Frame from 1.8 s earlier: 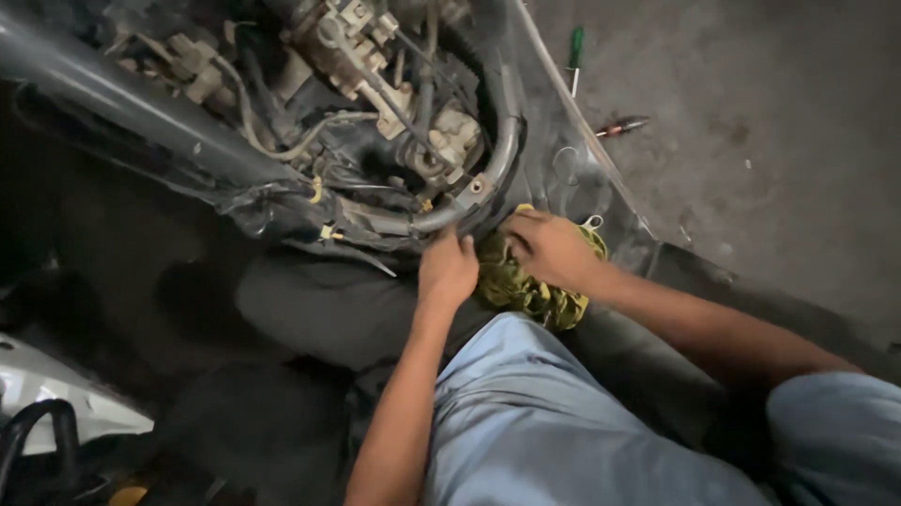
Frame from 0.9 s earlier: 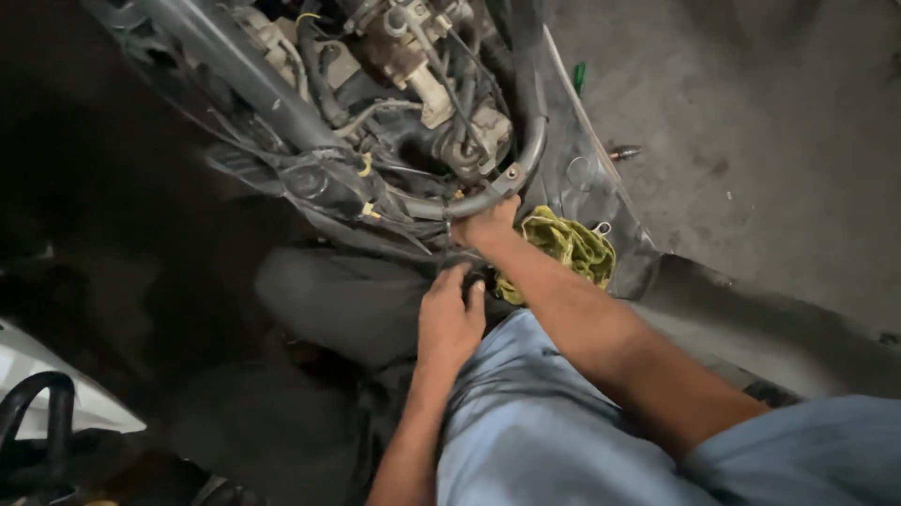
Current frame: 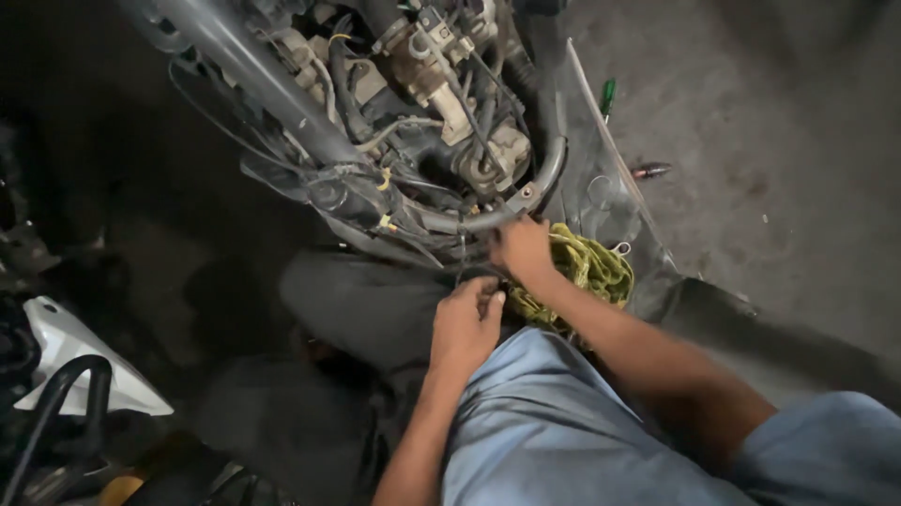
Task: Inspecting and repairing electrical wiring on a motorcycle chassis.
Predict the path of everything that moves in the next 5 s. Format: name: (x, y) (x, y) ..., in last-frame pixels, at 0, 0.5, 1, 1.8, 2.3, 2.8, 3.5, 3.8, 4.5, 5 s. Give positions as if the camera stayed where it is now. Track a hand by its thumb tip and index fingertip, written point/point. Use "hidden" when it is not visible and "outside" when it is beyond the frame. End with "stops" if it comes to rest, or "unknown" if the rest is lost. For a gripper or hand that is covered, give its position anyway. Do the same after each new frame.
small metal spark plug: hidden (494, 279) (458, 215) (418, 209) (428, 206) (433, 214) (442, 216) stops
thin curved wire: (598, 179) (598, 179) (560, 181) (456, 187) (442, 193) (443, 206) (450, 198) (449, 196) (448, 207) (448, 205)
left hand: (500, 296)/(495, 282) (483, 276)/(495, 268) (466, 228)/(471, 206) (419, 215)/(433, 193) (421, 211)/(437, 186) (438, 219)/(439, 191) (447, 221)/(444, 192) (446, 221)/(441, 189) (448, 230)/(441, 194) (447, 228)/(441, 198)
right hand: (490, 240)/(498, 234) (556, 243)/(549, 227) (600, 211)/(600, 203) (475, 187)/(467, 174) (454, 201)/(453, 193) (456, 209)/(455, 204) (454, 213)/(463, 204) (452, 206)/(461, 200) (462, 214)/(459, 209) (455, 212)/(457, 202)

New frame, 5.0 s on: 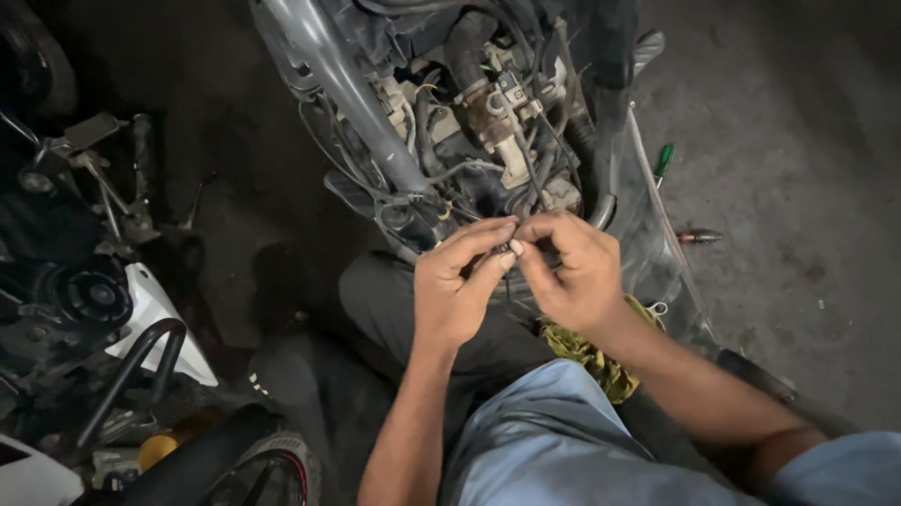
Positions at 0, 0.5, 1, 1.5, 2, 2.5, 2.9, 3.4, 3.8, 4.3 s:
left hand: (508, 257)/(508, 229) (509, 263)/(511, 235) (511, 267)/(514, 234) (512, 266)/(511, 246) (515, 267)/(510, 252) (514, 270)/(508, 252) (513, 271)/(509, 251) (510, 265)/(498, 255) (510, 266)/(504, 244) (508, 263)/(498, 250)
right hand: (519, 244)/(523, 235) (526, 254)/(531, 250) (525, 252)/(524, 245) (527, 253)/(529, 250) (526, 254)/(525, 252) (524, 255)/(527, 251) (526, 257)/(525, 255) (521, 251)/(520, 249) stops

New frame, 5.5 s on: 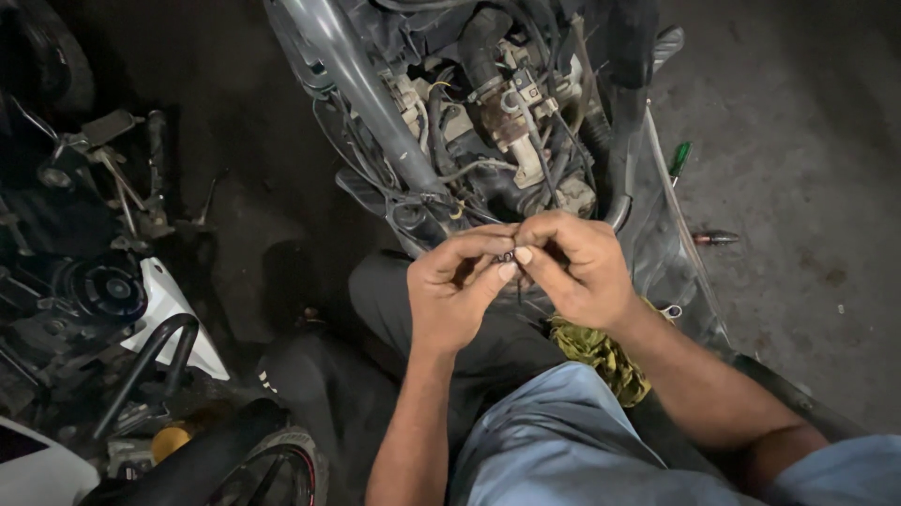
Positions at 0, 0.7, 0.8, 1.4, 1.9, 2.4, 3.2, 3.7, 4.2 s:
right hand: (523, 248)/(525, 245) (525, 253)/(527, 252) (526, 255)/(527, 254) (517, 250)/(522, 248) (519, 252)/(525, 248) (518, 254)/(523, 252) (521, 260)/(523, 259) stops

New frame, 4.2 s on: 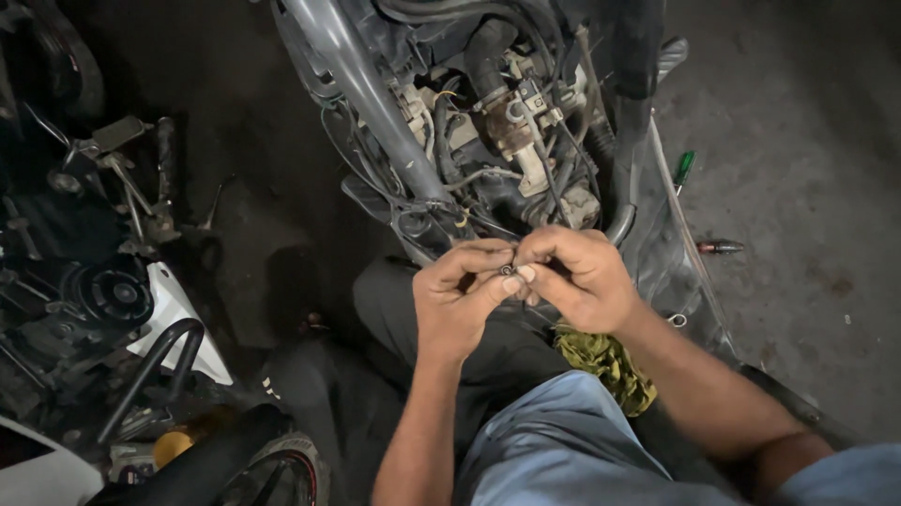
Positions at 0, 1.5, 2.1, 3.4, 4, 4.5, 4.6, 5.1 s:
small metal spark plug: (507, 270) (506, 258) (488, 255) (492, 251) stops
thin curved wire: (515, 259) (513, 220) (488, 217) (491, 212) (496, 214) stops
left hand: (513, 281)/(505, 263) (507, 263)/(506, 239) (490, 264)/(492, 239) stops
right hand: (526, 266)/(526, 266) (520, 244)/(527, 241) (501, 247)/(508, 242) (503, 247)/(506, 242) (500, 245)/(506, 240) (509, 248)/(513, 245) stops

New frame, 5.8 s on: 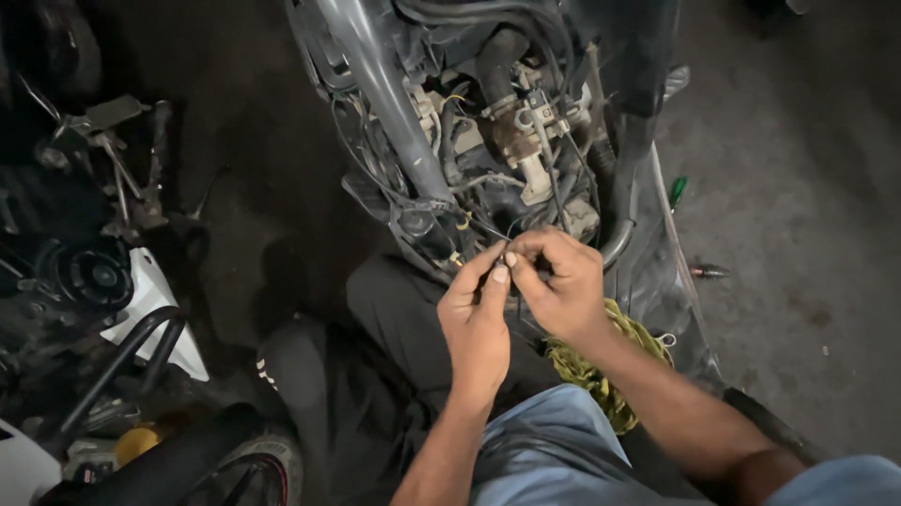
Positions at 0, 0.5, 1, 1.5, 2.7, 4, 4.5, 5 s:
small metal spark plug: (501, 261) (499, 257) (501, 257) (494, 261) (468, 255) (475, 262) (485, 263) (485, 263)
thin curved wire: (512, 225) (511, 222) (511, 225) (514, 248) (490, 242) (496, 251) (505, 253) (505, 253)
left hand: (502, 268)/(503, 245) (498, 266)/(500, 244) (502, 267)/(501, 244) (495, 268)/(494, 246) (467, 265)/(470, 245) (474, 271)/(478, 251) (484, 273)/(488, 253) (482, 271)/(487, 252)
right hand: (513, 256)/(516, 251) (513, 252)/(516, 247) (512, 250)/(512, 246) (518, 260)/(515, 252) (493, 255)/(495, 251) (500, 263)/(500, 265) (509, 263)/(511, 265) (508, 262)/(510, 266)

